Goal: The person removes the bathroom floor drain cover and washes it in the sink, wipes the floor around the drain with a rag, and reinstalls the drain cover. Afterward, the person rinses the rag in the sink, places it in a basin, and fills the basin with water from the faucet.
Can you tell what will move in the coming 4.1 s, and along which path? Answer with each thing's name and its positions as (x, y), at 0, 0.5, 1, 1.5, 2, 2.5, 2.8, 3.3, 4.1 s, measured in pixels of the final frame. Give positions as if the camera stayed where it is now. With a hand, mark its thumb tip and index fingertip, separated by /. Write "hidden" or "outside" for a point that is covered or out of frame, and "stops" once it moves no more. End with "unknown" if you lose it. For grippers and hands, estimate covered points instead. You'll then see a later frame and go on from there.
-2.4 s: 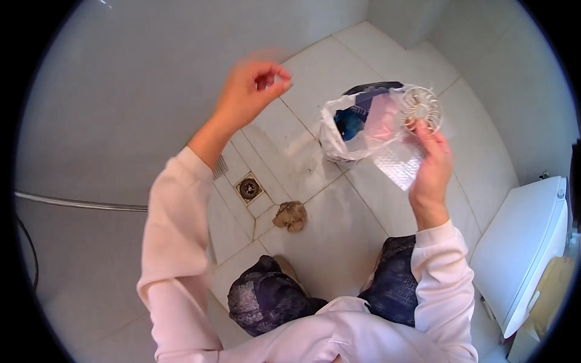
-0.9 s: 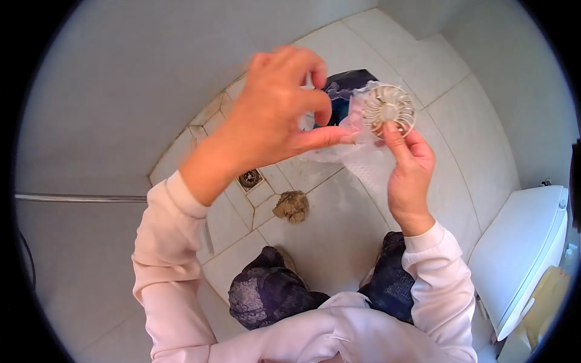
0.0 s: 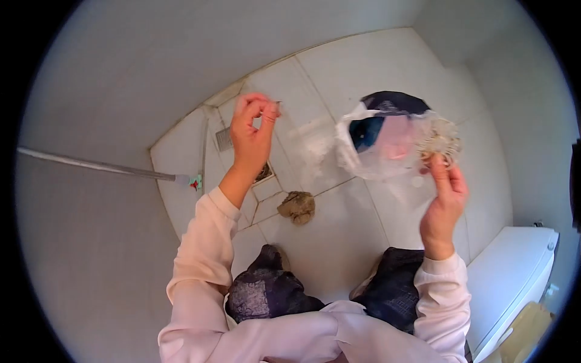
round white drain strainer: (439, 143) (442, 148) (438, 148) (431, 144) (389, 171) (238, 155) (261, 166) (263, 165) (266, 166)
brown rag: (297, 207) (281, 186) (276, 212) (265, 191) (303, 223) stops
navy and white plastic bag: (386, 136) (375, 141) (369, 143) (365, 142) (346, 161) (345, 167) (343, 162) (346, 160) (350, 163)
left hand: (278, 116)/(270, 96) (288, 192)/(289, 184) (271, 216)/(279, 213) (265, 204)/(266, 193) (305, 169)/(308, 149) (237, 160)/(234, 153) (262, 175)/(260, 165) (266, 175)/(265, 165) (263, 175)/(268, 164)
right hand: (439, 160)/(432, 152) (439, 169)/(437, 158) (436, 170)/(435, 157) (429, 165)/(426, 155) (391, 185)/(391, 176) (399, 180)/(403, 165) (399, 175)/(401, 163) (403, 171)/(405, 161) (410, 174)/(411, 160)

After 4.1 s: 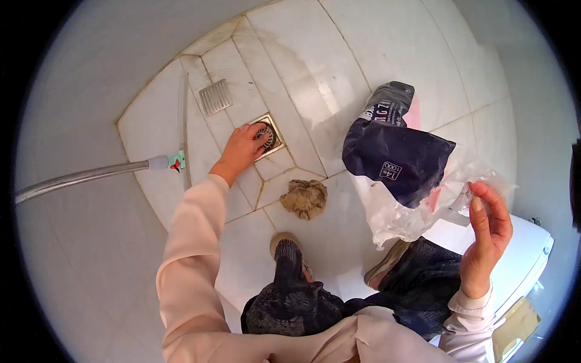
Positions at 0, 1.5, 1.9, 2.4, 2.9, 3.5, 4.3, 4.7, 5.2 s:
round white drain strainer: (264, 137) (266, 137) (260, 135) (262, 138) (261, 137) (253, 135) (254, 146) (256, 149) (255, 151)
left hand: (260, 148)/(267, 136) (260, 149)/(266, 124) (254, 135)/(252, 126) (252, 133)/(250, 129) (255, 135)/(252, 129) (241, 135)/(244, 130) (240, 153)/(241, 153) (246, 159)/(246, 160) (244, 162)/(245, 162)
right hand: (477, 203)/(476, 184) (482, 208)/(481, 190) (483, 207)/(481, 192) (484, 207)/(483, 190) (483, 209)/(483, 191) (487, 205)/(486, 193) (487, 206)/(487, 193) stops

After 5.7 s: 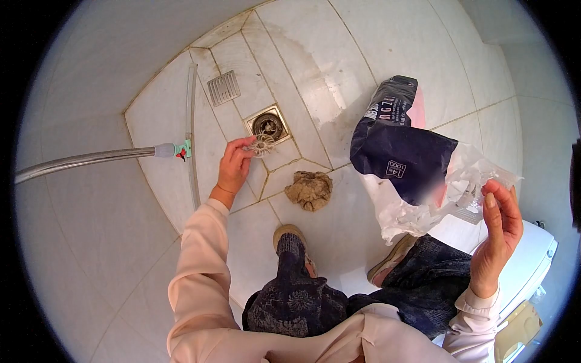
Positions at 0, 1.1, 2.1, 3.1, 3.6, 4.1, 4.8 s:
round white drain strainer: (261, 145) (267, 127) stops
left hand: (248, 151)/(248, 153) (262, 141)/(265, 140) (271, 135)/(270, 120) (269, 139)/(273, 118) (264, 134)/(271, 119) (264, 128)/(260, 114) (267, 129)/(264, 117)
right hand: (489, 198)/(488, 182) (488, 197)/(488, 184) (489, 196)/(488, 183) (489, 194)/(488, 183) (491, 197)/(490, 183) (493, 206)/(491, 193) (493, 201)/(492, 186)

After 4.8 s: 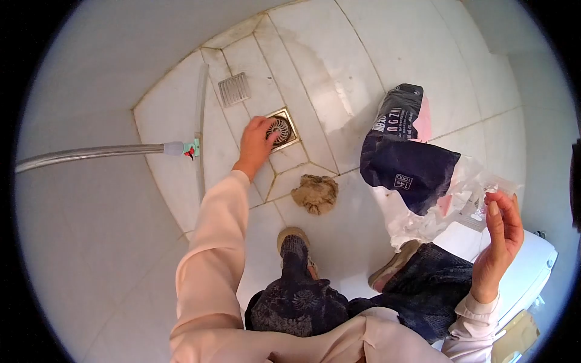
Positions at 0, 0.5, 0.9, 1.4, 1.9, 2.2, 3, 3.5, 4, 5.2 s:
square slotted metal drain cover: (234, 89) (247, 103) (279, 129) (273, 128) stops
brown rag: (315, 194) (315, 194) (315, 194) (321, 191) (264, 138) (257, 124) (301, 102) (282, 173) (268, 172) outside
navy and white plastic bag: (416, 172) (417, 169) (416, 171) (417, 172) (422, 176) (421, 173) (420, 169) (420, 167) (465, 169) outside
left hand: (276, 133)/(274, 120) (247, 110)/(243, 86) (280, 143)/(276, 121) (315, 181)/(316, 155) (257, 139)/(256, 124) (268, 148)/(278, 134) (282, 105)/(283, 92) (267, 163)/(278, 155) (255, 157)/(268, 150) unknown
right hand: (492, 207)/(492, 193) (493, 205)/(494, 192) (492, 207)/(491, 192) (496, 214)/(494, 200) (511, 222)/(512, 205) (510, 217)/(511, 200) (508, 213)/(506, 200) (508, 200)/(504, 186) (538, 221)/(537, 204) outside

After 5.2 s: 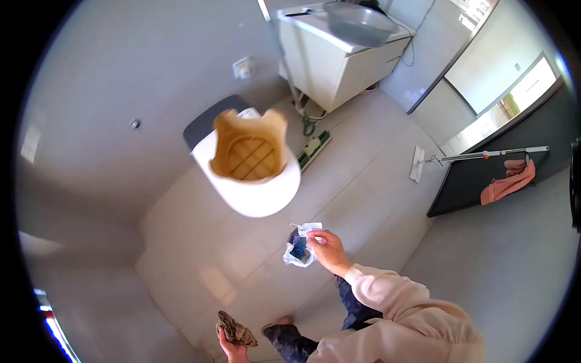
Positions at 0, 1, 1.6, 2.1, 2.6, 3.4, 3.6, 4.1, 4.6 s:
brown rag: (236, 330) (373, 55) (399, 11) (369, 16) (353, 17) (358, 19) stops
clear plastic basin: (360, 25) (369, 8) (345, 13) stops
left hand: (215, 328)/(222, 321) (363, 44)/(362, 49) (391, 1)/(394, 2) (359, 17)/(350, 17) (356, 20)/(346, 17) (357, 18)/(350, 23) (354, 18)/(346, 21) (352, 18)/(355, 18) (350, 15)/(349, 17)
right hand: (303, 241)/(303, 238) (393, 25)/(386, 34) (400, 12)/(396, 16) (377, 13)/(375, 13) (366, 20)/(360, 18) (359, 18)/(357, 19) (362, 21)/(356, 18) (359, 14)/(358, 18) (363, 16)/(360, 16)

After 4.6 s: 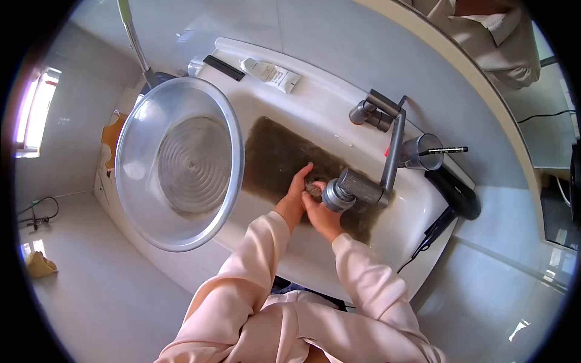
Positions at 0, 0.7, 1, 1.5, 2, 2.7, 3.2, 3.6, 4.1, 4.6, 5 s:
brown rag: (314, 188) (315, 194) (317, 187) (310, 188) (315, 187) (326, 191) (313, 195) (322, 213) (315, 210) (317, 186) (308, 202)
left hand: (313, 167)/(320, 167) (307, 171)/(304, 165) (319, 168)/(326, 170) (307, 173)/(303, 165) (313, 175)/(325, 181) (308, 185)/(312, 171) (321, 172)/(329, 174) (321, 183)/(321, 182) (320, 169)/(329, 171) (306, 173)/(305, 166) (316, 169)/(326, 171)
right hand: (306, 196)/(314, 189) (326, 194)/(335, 184) (304, 198)/(311, 198) (325, 197)/(335, 188) (310, 197)/(314, 199) (345, 202)/(345, 195) (309, 205)/(314, 197) (337, 196)/(341, 195) (310, 206)/(317, 198) (334, 201)/(348, 188) (303, 205)/(310, 195)

